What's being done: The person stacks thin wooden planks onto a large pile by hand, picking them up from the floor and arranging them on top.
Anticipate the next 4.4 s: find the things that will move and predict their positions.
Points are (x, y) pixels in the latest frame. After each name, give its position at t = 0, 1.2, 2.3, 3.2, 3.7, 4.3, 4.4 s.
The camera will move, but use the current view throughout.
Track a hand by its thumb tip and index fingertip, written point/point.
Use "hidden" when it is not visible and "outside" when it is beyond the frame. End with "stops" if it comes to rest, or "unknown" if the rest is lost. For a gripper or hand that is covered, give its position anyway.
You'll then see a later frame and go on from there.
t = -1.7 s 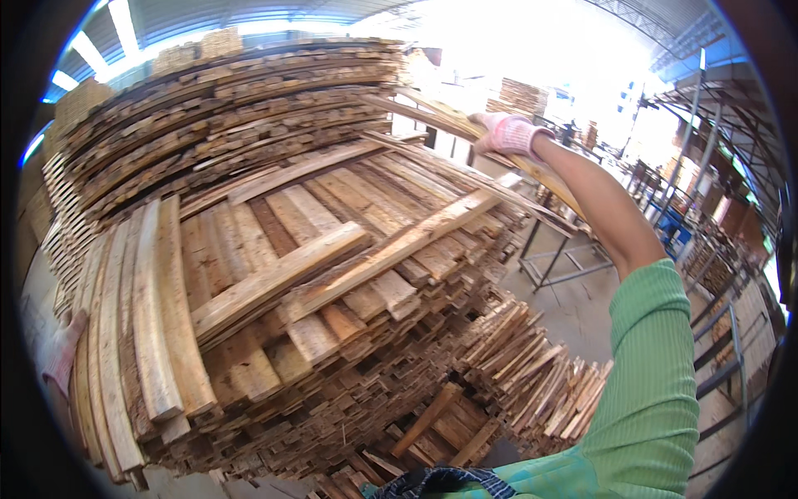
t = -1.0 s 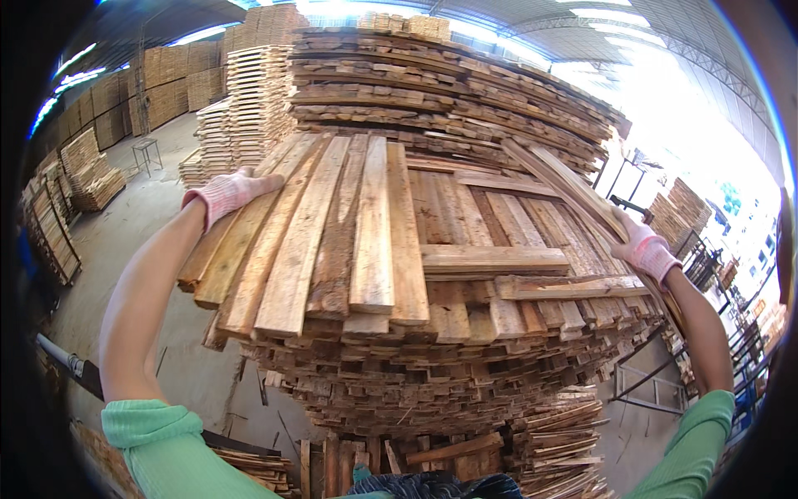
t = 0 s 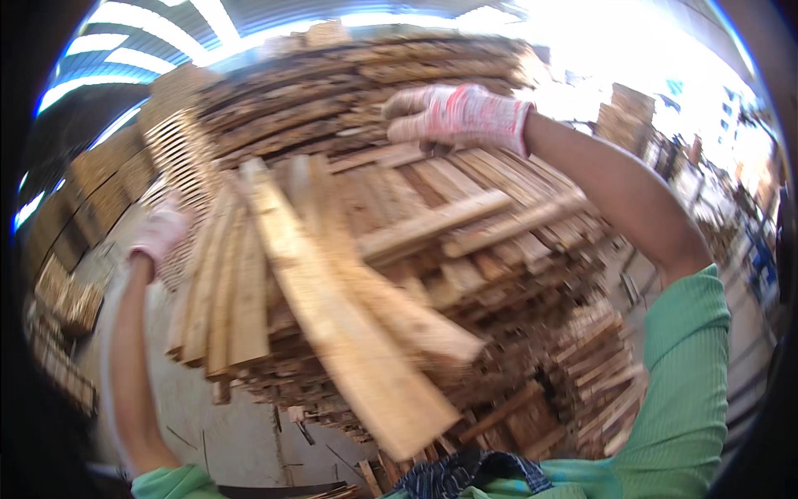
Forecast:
bundle of rough bark-edged planks: hidden (628, 332) (583, 352) (605, 356) (626, 356) (637, 381) (629, 387)
left hand: (190, 210)/(175, 196) (628, 376)/(623, 374) (573, 350)/(555, 351) (604, 369)/(586, 378) (622, 385)/(598, 379) (627, 373)/(618, 382) (620, 380)/(610, 387)
right hand: (390, 136)/(390, 120) (593, 428)/(590, 430) (585, 347)/(587, 367) (610, 369)/(602, 374) (625, 379)/(618, 383) (627, 373)/(624, 387) (619, 379)/(614, 393)

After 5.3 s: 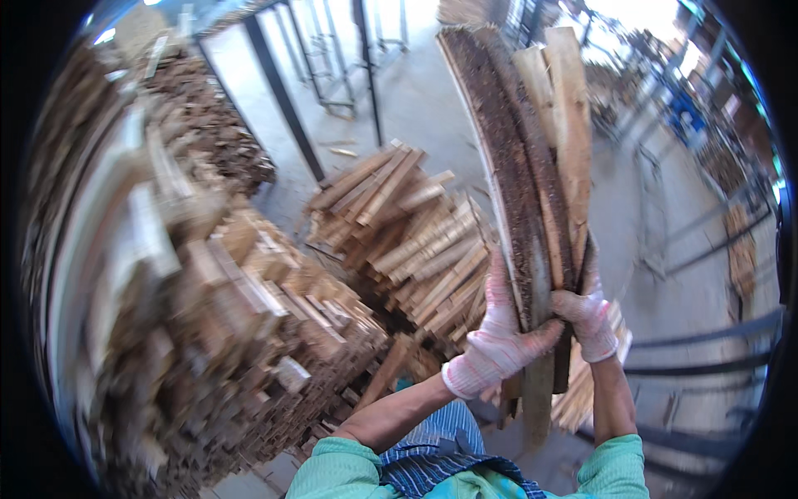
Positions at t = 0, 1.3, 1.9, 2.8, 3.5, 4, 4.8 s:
bundle of rough bark-edged planks: (536, 212) (47, 314) (80, 228) (62, 267) (60, 277) hidden hidden
right hand: (553, 301)/(578, 223) (39, 235)/(53, 160) (79, 194)/(99, 161) (62, 245)/(58, 172) (63, 233)/(59, 206) unknown

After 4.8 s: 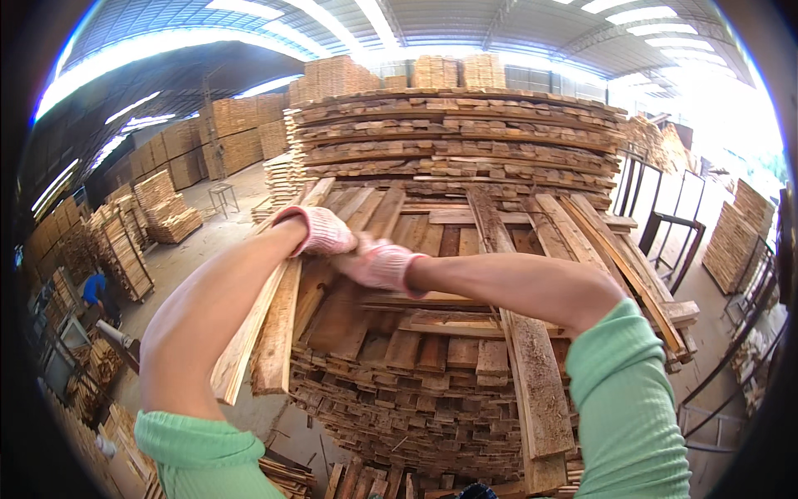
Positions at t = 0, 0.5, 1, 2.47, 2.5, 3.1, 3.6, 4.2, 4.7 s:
bunch of long pale planks: (271, 293) (271, 293) (271, 293) (234, 260) (241, 265) (275, 253) (264, 268) (267, 251) (273, 247)
bundle of rough bark-edged planks: (598, 256) (598, 256) (634, 284) hidden hidden hidden hidden hidden hidden
pair of wide rough planks: (524, 324) (524, 324) (487, 323) (353, 269) (364, 264) stops
flat light-brown plank: hidden hidden hidden (574, 257) (574, 257) (574, 257) (587, 266) (392, 267) (397, 265)
left hand: (344, 244)/(333, 247) (429, 240)/(420, 217) (496, 255)/(473, 221) (242, 230)/(242, 184) (252, 237)/(254, 194) (262, 240)/(266, 204) (275, 242)/(275, 208) (265, 240)/(264, 207) (269, 238)/(272, 205)
right hand: (344, 261)/(354, 238) (568, 244)/(585, 238) (604, 241)/(603, 220) (390, 242)/(384, 231) (404, 236)/(397, 223) (588, 242)/(592, 226) (555, 249)/(558, 214) (390, 236)/(402, 213) (607, 257)/(609, 234)

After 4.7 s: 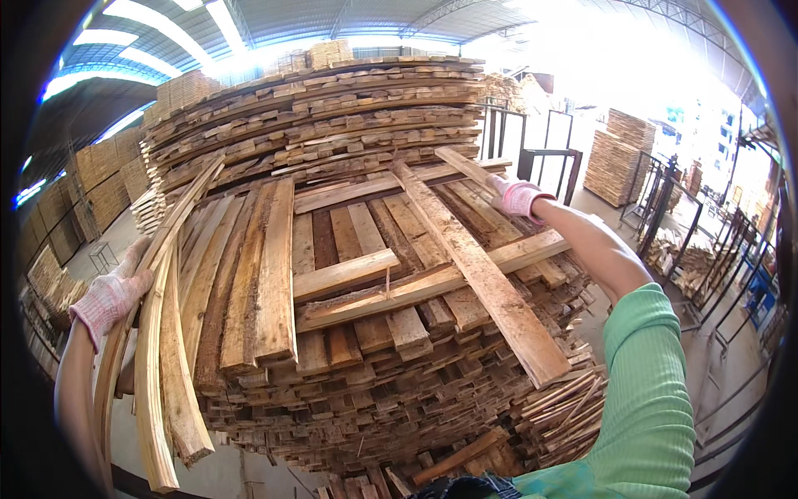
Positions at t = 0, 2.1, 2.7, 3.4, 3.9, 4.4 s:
bunch of long pale planks: (150, 287) (145, 308) (145, 308) hidden hidden hidden
short brown plank: (486, 181) (452, 184) (404, 222) hidden hidden hidden
right hand: (490, 199)/(485, 178) (445, 193)/(448, 165) (390, 194)/(389, 164) (593, 412)/(597, 411) outside (561, 420)/(564, 423)

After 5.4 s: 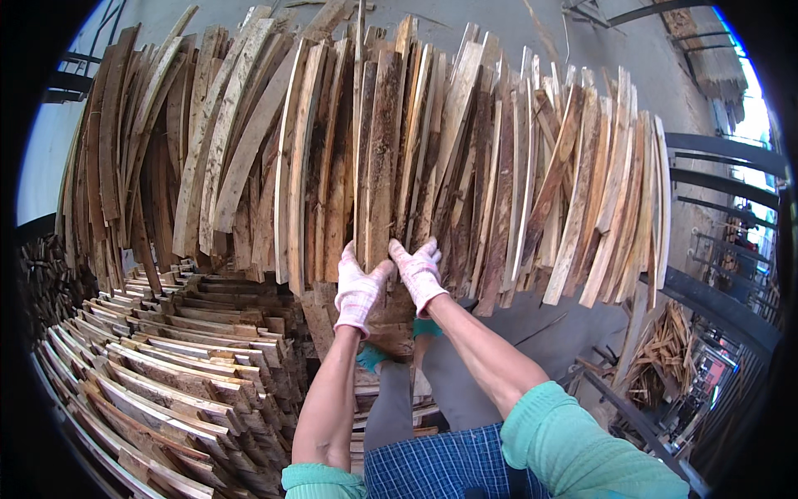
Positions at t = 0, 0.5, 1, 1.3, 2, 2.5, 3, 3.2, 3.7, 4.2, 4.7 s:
bundle of narrow planks: (389, 162) (413, 168) (442, 215) (440, 236) (498, 317) (489, 382) (453, 392) (478, 439) hidden hidden hidden
left hand: (390, 263)/(347, 241) (394, 247)/(369, 250) (472, 338)/(397, 310) (427, 333)/(424, 329) (517, 365)/(503, 346) (492, 434)/(472, 412) (432, 419)/(421, 392) outside/(428, 441) unknown
right hand: (393, 242)/(438, 238) (430, 241)/(440, 226) (491, 290)/(462, 280) (462, 334)/(473, 299) (554, 349)/(524, 326) (536, 417)/(510, 377) (479, 419)/(468, 384) (524, 498)/(512, 436) unknown

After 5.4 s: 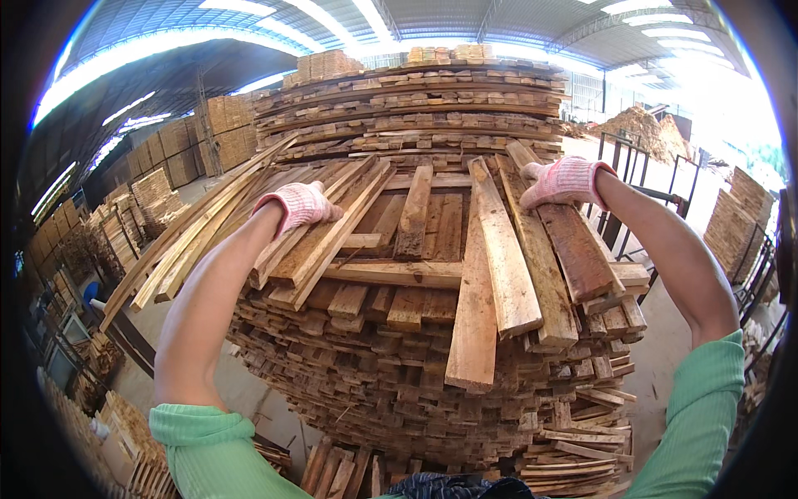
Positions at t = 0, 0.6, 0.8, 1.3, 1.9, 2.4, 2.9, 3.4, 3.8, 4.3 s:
wide reddish plank: (474, 293) (474, 293) (474, 293) (474, 293) (474, 293) (474, 293) (474, 293) (399, 269) (394, 270) (268, 253)
short brown plank: (415, 210) (401, 201) (405, 196) hidden hidden hidden hidden hidden hidden hidden
bundle of narrow planks: (549, 237) (565, 232) (567, 234) (564, 241) (523, 229) (505, 205) (565, 236) (595, 207) (591, 231) (462, 226)
left hand: (338, 217)/(317, 182) (426, 198)/(405, 176) (399, 212)/(388, 204) (409, 200)/(394, 190) (356, 217)/(349, 203) (348, 197)/(344, 200) (502, 205)/(475, 192) (433, 200)/(415, 169) (431, 222)/(426, 188) (331, 213)/(333, 179)
right hand: (527, 207)/(529, 176) (551, 189)/(548, 167) (542, 200)/(536, 182) (549, 197)/(544, 174) (470, 162)/(479, 143) (351, 219)/(351, 204) (526, 202)/(548, 176) (556, 192)/(557, 170) (563, 218)/(560, 191) (433, 190)/(434, 190)

